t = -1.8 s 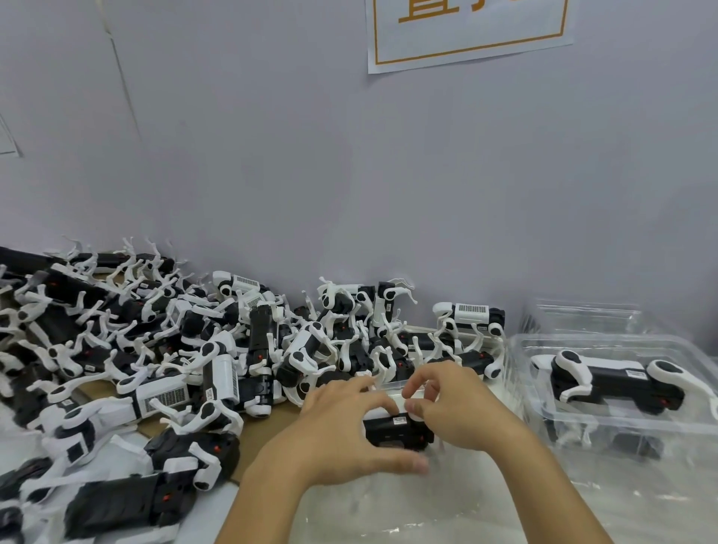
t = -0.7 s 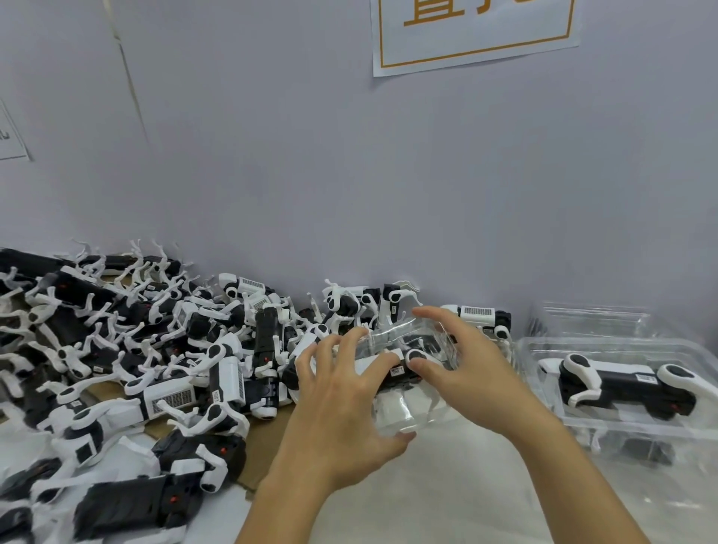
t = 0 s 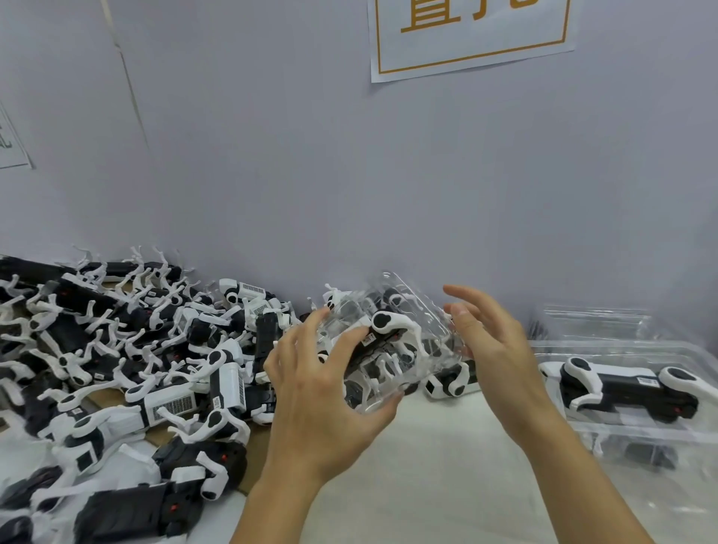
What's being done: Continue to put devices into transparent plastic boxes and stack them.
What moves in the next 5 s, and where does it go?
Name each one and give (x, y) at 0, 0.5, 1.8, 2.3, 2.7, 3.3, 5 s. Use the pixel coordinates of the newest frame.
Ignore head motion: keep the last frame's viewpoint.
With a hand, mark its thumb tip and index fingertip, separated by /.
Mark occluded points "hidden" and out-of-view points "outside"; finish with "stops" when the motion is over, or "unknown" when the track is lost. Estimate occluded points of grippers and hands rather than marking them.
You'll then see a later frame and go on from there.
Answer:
black and white robot dog toy: (368, 345) (383, 341) hidden hidden hidden (408, 417) (455, 433)
clear plastic tray: (384, 342) (394, 343) hidden (333, 342) (350, 343) (412, 427) (455, 462)
left hand: (404, 392)/(369, 329) (412, 404)/(393, 339) unknown
right hand: (452, 304)/(440, 285) (414, 329)/(435, 282) (403, 332)/(393, 314) (392, 319)/(381, 306) (402, 319)/(387, 314) (496, 259)/(475, 252) (484, 268)/(466, 260)

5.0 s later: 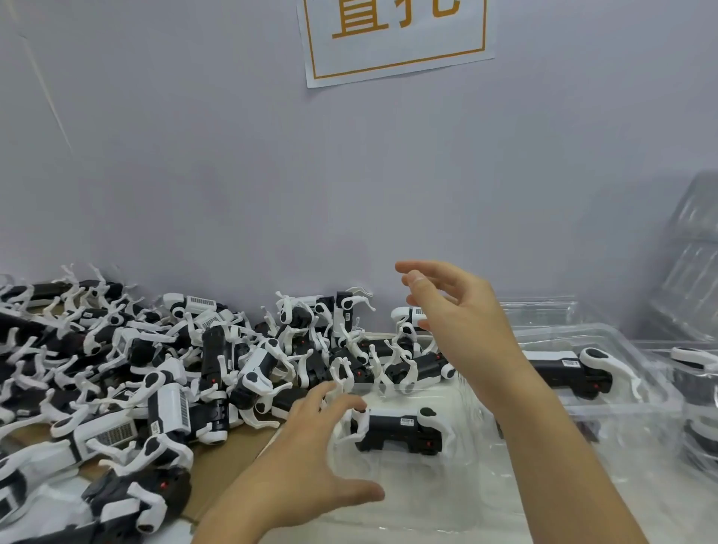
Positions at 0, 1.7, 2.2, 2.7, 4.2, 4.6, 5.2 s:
black and white robot dog toy: (395, 432) hidden outside outside hidden hidden hidden
clear plastic tray: (395, 460) hidden outside outside hidden hidden hidden

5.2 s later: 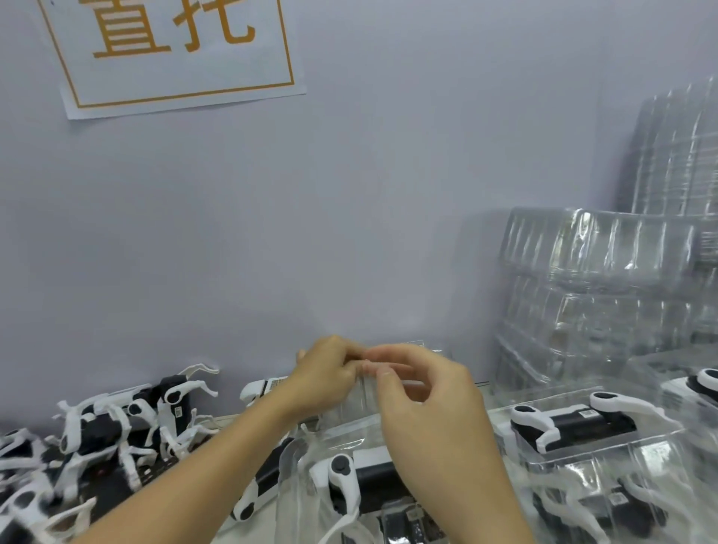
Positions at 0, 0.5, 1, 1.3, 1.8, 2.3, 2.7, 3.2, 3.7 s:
clear plastic tray: hidden (384, 380) (360, 379) (359, 384) (361, 387) (365, 385) (366, 380) (347, 309) (204, 256)
left hand: (364, 361)/(371, 374) (366, 349)/(355, 362) (341, 373)/(315, 350) (346, 401)/(319, 374) (347, 411)/(325, 370) (343, 414)/(327, 374) (341, 425)/(330, 373) (329, 431)/(336, 390) (216, 290)/(227, 300)
right hand: (377, 365)/(354, 361) (356, 298)/(345, 286) (354, 374)/(358, 367) (357, 366)/(356, 365) (335, 363)/(355, 370) (330, 371)/(359, 368) (337, 369)/(360, 371) (342, 288)/(353, 297) (237, 287)/(244, 279)

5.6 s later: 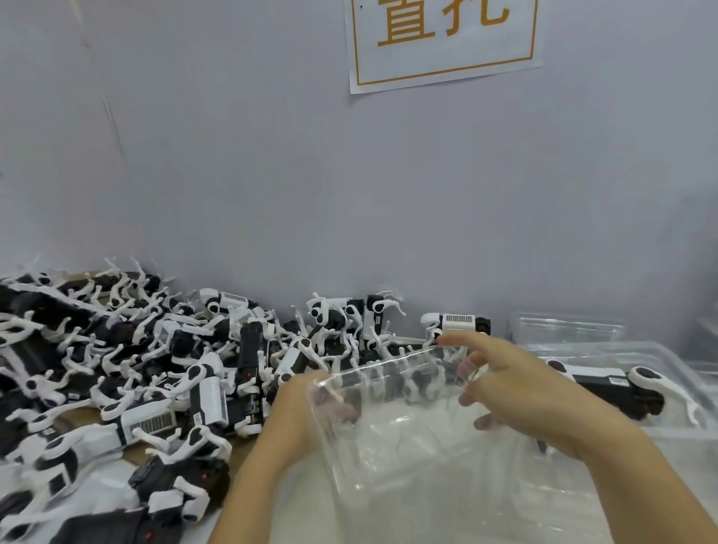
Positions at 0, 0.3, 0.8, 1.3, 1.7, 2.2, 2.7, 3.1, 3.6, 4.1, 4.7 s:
clear plastic tray: (398, 421) (395, 454) (391, 471) (390, 476) (390, 476) (390, 476) (390, 476) (390, 476) (390, 476) (406, 467) (403, 475)
black and white robot dog toy: hidden (347, 375) (353, 369) (339, 338) (343, 320) (425, 336) (392, 345) (381, 354) (408, 344) (409, 362) (402, 396)
left hand: (346, 411)/(348, 403) (338, 389)/(337, 383) (334, 362)/(336, 362) (308, 326)/(306, 329) (300, 322)/(302, 324) (406, 404)/(420, 377) (335, 313)/(352, 308) (339, 322)/(352, 314) (343, 340)/(335, 355) (336, 412)/(346, 392) (353, 413)/(361, 387)
right hand: (474, 386)/(428, 344) (463, 391)/(418, 348) (431, 423)/(412, 376) (398, 384)/(384, 352) (394, 357)/(381, 365) (429, 322)/(413, 335) (414, 356)/(390, 365) (380, 377)/(373, 354) (400, 357)/(398, 333) (396, 372)/(392, 357) (391, 411)/(395, 382)

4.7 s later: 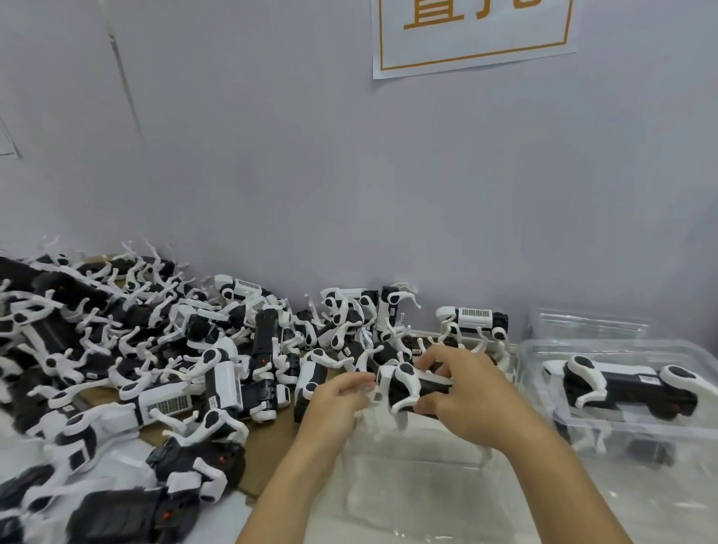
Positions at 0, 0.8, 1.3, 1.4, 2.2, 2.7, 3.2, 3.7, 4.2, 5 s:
black and white robot dog toy: (421, 387) (414, 409) (414, 411) (414, 413) (406, 422) (405, 426) (407, 430) (414, 428) stops
left hand: (369, 402)/(378, 377) (378, 374)/(385, 374) (378, 382)/(372, 373) (380, 384)/(374, 376) (372, 401)/(368, 382) (367, 396)/(362, 383) (385, 402)/(377, 407) (379, 398)/(371, 409) (386, 397)/(377, 406) (385, 400)/(377, 408)
right hand: (409, 402)/(414, 373) (401, 418)/(402, 387) (401, 420)/(396, 393) (400, 422)/(395, 392) (395, 432)/(393, 396) (390, 433)/(393, 407) (388, 434)/(390, 400) (432, 405)/(441, 401) (448, 406)/(443, 390) (468, 418)/(447, 397)

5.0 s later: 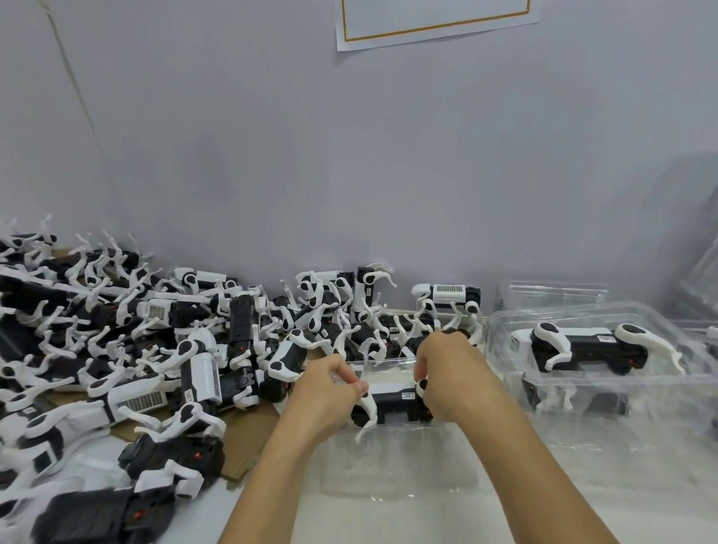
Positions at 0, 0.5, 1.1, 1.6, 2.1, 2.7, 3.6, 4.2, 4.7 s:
clear plastic tray: (390, 432) (391, 430) (391, 428) (393, 426) (395, 404) (385, 318) (374, 305) (334, 293) (344, 301)
black and white robot dog toy: (392, 404) (392, 402) (393, 400) (397, 401) (398, 391) (374, 310) (362, 305) (350, 280) (356, 286)
left hand: (363, 377)/(355, 385) (365, 371)/(346, 365) (405, 398)/(391, 393) (420, 457)/(402, 379) (422, 433)/(405, 369) (407, 366)/(383, 312) (398, 339)/(367, 291) (303, 286)/(353, 275) (312, 288)/(373, 293)
right hand: (443, 388)/(422, 370) (435, 383)/(420, 371) (411, 383)/(400, 375) (404, 362)/(413, 383) (412, 324)/(405, 340) (456, 259)/(442, 243) (474, 255)/(445, 243) (382, 292)/(379, 274) (379, 308)/(373, 290)

